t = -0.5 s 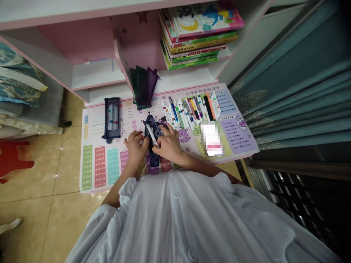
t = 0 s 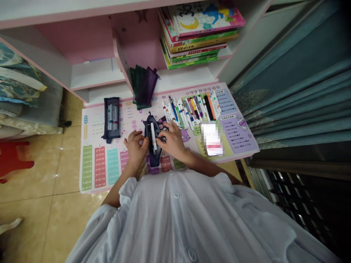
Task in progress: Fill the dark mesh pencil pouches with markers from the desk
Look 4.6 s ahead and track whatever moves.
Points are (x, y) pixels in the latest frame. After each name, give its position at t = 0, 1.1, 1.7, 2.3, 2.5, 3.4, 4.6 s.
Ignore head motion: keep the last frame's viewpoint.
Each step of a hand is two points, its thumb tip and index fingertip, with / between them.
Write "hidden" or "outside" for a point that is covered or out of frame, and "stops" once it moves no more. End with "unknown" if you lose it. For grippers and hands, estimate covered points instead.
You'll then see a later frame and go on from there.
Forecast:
short white marker: hidden (181, 117) (154, 137) (156, 141) stops
white marker with colored band: hidden hidden hidden hidden (177, 117) (176, 118) (156, 136)
right hand: (158, 138)/(160, 138) (181, 126)/(182, 127) (157, 145)/(159, 145) (162, 135)/(164, 137) (183, 123)/(184, 124) (179, 129)/(182, 131) (167, 141)/(158, 139)

